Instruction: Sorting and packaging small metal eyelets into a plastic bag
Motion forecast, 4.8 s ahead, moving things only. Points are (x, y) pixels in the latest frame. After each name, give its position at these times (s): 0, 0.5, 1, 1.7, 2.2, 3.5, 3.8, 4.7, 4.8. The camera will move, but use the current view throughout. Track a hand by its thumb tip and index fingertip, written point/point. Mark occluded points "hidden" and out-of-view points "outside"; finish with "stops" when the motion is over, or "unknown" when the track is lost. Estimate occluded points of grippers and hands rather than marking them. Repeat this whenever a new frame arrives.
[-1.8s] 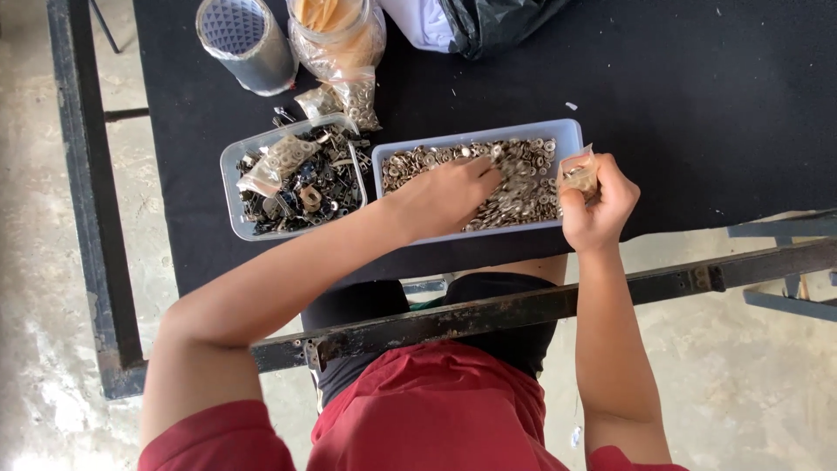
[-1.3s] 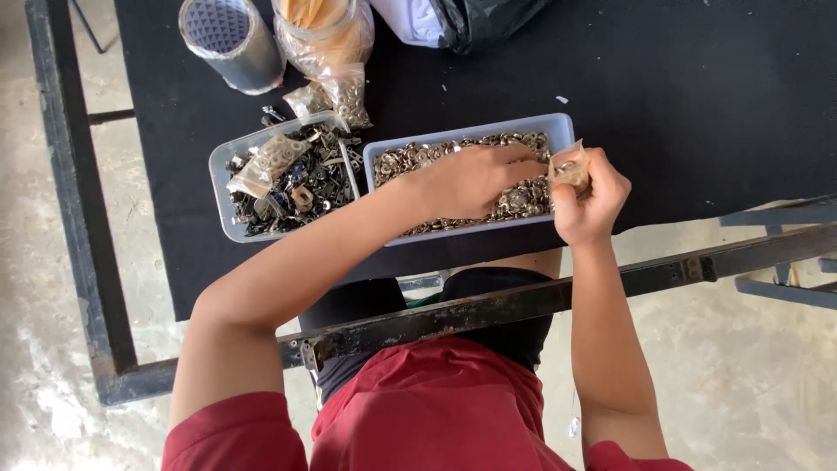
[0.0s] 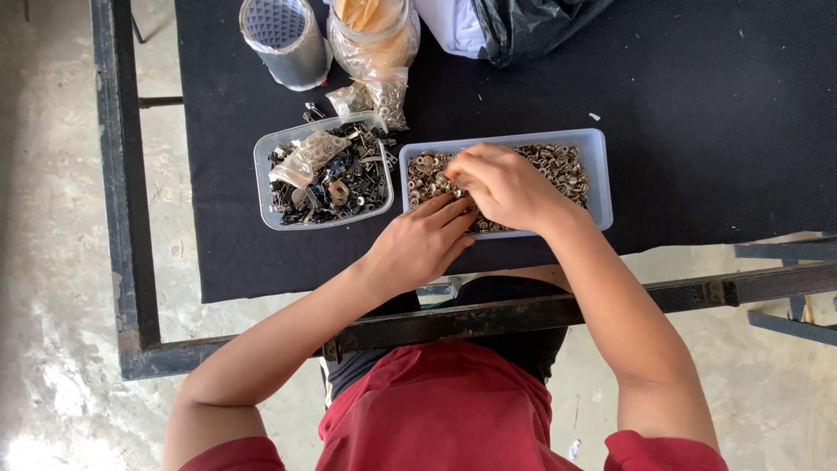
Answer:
small clear zip bag of eyelets: (528, 192) (561, 199) (567, 202) (537, 200) (568, 187) (563, 182) (551, 187) (607, 176) (592, 178)
left hand: (476, 238)/(475, 217) (495, 247)/(493, 200) (521, 255)/(534, 218) (469, 205)/(481, 191) (452, 175)/(471, 164) (480, 178)/(478, 175) (532, 170)/(538, 165) (537, 216)/(551, 187) (528, 214)/(540, 195)
right hand: (468, 175)/(450, 177) (566, 184)/(532, 179) (530, 200)/(539, 194) (505, 201)/(518, 186) (536, 182)/(557, 167) (538, 171)/(549, 178) (524, 179)/(543, 181) (595, 153)/(590, 174) (578, 155)/(585, 172)

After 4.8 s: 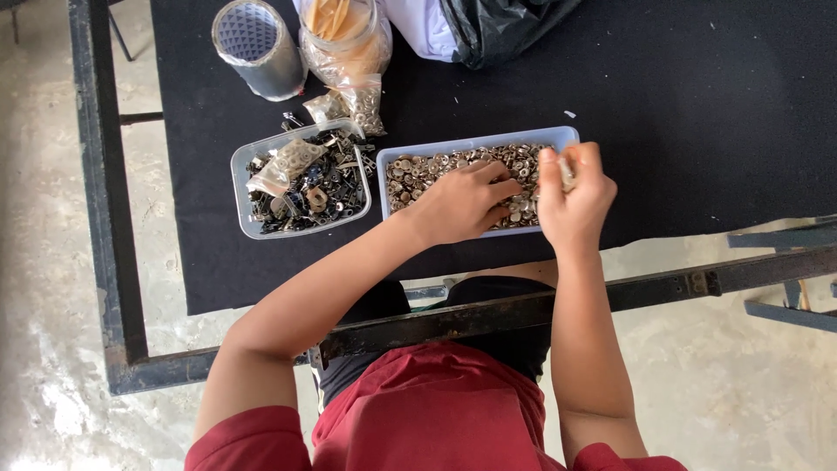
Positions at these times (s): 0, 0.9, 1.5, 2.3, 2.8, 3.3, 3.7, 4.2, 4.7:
small clear zip bag of eyelets: (566, 173) (540, 172) stops
left hand: (507, 212)/(518, 193) (437, 203)/(450, 212) (463, 174)/(477, 158) (471, 179)/(480, 171) (472, 178)/(479, 178) (472, 179)/(477, 173) stops
right hand: (551, 151)/(559, 168) (518, 158)/(538, 175) (514, 160)/(535, 175) stops

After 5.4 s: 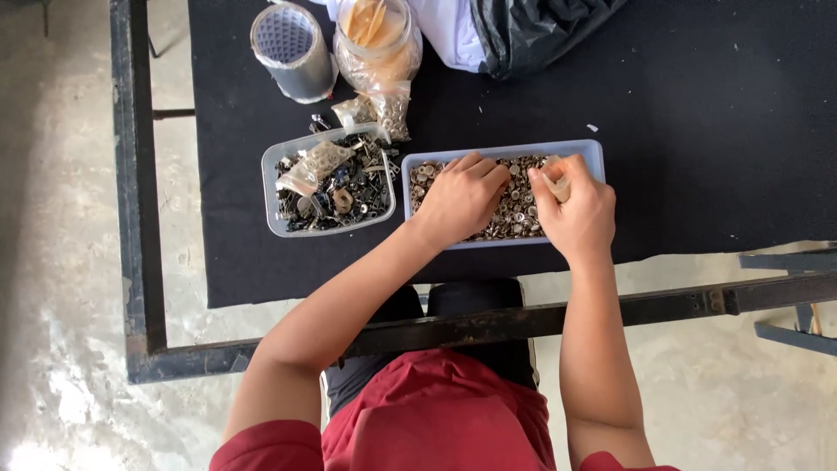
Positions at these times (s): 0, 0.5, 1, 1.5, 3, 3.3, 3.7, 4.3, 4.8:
small clear zip bag of eyelets: (557, 183) (555, 183) (565, 186) (561, 185) (475, 194) (477, 193) (517, 175) (513, 179) (512, 186)
left hand: (499, 188)/(501, 185) (497, 182)/(501, 179) (488, 172)/(510, 166) (493, 194)/(496, 184) (457, 197)/(462, 191) (453, 197)/(462, 190) (432, 185)/(435, 177) (441, 196)/(445, 179) (451, 201)/(457, 187)
right hand: (531, 169)/(553, 181) (529, 170)/(551, 182) (530, 177)/(548, 181) (535, 173)/(551, 178) (447, 202)/(464, 191) (445, 203)/(462, 189) (488, 168)/(500, 170) (484, 168)/(498, 173) (481, 178)/(498, 176)

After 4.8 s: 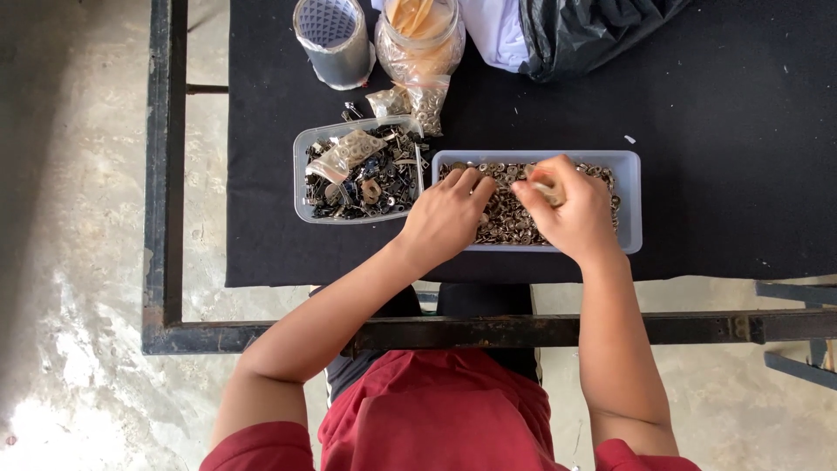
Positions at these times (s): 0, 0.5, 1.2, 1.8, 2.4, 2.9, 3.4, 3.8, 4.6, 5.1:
small clear zip bag of eyelets: (547, 192) (541, 197) (546, 206) (607, 178) (617, 180) (582, 199) (541, 215) (548, 220) (540, 217) (544, 205)
left hand: (478, 201)/(486, 188) (481, 198)/(500, 189) (494, 199)/(506, 191) (476, 196)/(500, 177) (488, 204)/(488, 195) (490, 202)/(503, 196) (505, 201)/(513, 192) (510, 209)/(519, 200) (505, 208)/(505, 207) (502, 206)/(499, 211)
right hand: (516, 181)/(532, 180) (518, 181)/(515, 179) (509, 192)/(511, 195) (582, 190)/(599, 153) (593, 169)/(590, 156) (548, 190)/(552, 183) (511, 202)/(507, 196) (526, 202)/(507, 199) (508, 201)/(498, 201) (524, 200)/(511, 200)

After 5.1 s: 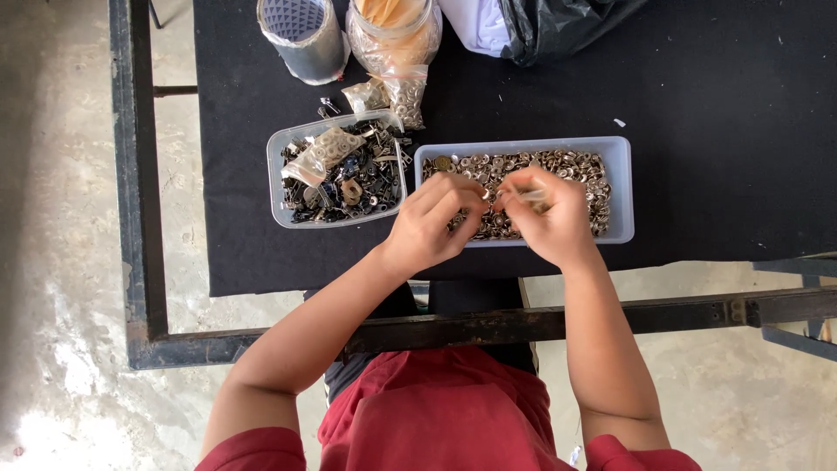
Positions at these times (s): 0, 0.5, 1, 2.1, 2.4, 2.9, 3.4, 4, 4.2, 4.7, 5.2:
small clear zip bag of eyelets: (530, 199) (526, 207) (509, 201) (414, 160) (392, 188) (404, 188) (408, 192) (434, 205) (431, 211) (422, 210) (385, 194)
left hand: (485, 204)/(482, 209) (483, 200)/(492, 190) (470, 196)/(469, 197) (405, 172)/(418, 150) (427, 200)/(398, 159) (425, 195)/(399, 200) (430, 202)/(400, 204) (451, 210)/(441, 191) (448, 216)/(444, 195) (447, 220)/(432, 204) (408, 197)/(410, 187)
right hand: (509, 195)/(496, 195) (500, 191)/(491, 196) (482, 201)/(479, 186) (512, 219)/(511, 191) (496, 181)/(472, 164) (431, 200)/(434, 191) (463, 193)/(455, 185) (472, 183)/(469, 177) (466, 180)/(460, 179) (440, 206)/(431, 201) (425, 225)/(429, 203)

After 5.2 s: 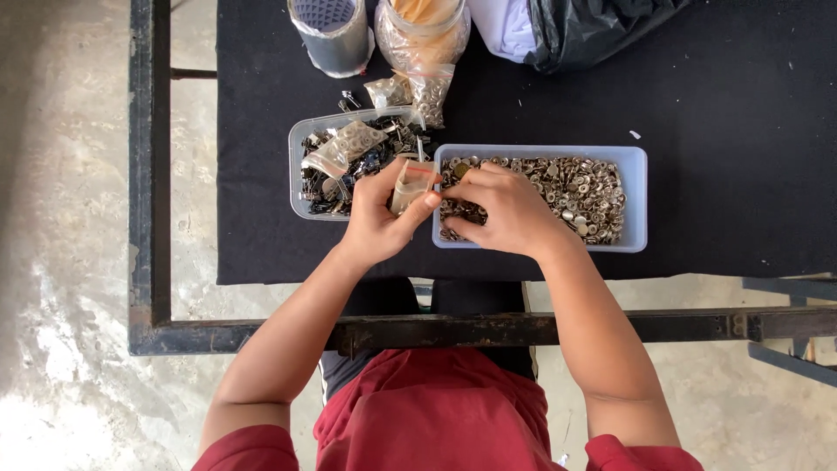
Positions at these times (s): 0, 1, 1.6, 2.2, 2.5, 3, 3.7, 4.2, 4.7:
small clear zip bag of eyelets: (412, 187) (415, 186) (448, 202) (422, 190) (418, 191) (426, 194) (424, 200) (419, 200) (439, 212)
left hand: (434, 192)/(437, 182) (437, 192)/(434, 178) (469, 208)/(454, 194) (433, 193)/(432, 161) (447, 204)/(436, 174) (454, 192)/(448, 188) (444, 189)/(445, 195) (434, 183)/(435, 196) (454, 202)/(452, 202)
right hand: (445, 222)/(449, 201) (474, 193)/(470, 191) (477, 190)/(475, 190) (464, 183)/(462, 180) (445, 223)/(451, 203) (453, 204)/(454, 199) (465, 187)/(464, 184) (471, 195)/(466, 194) (470, 194)/(460, 186)

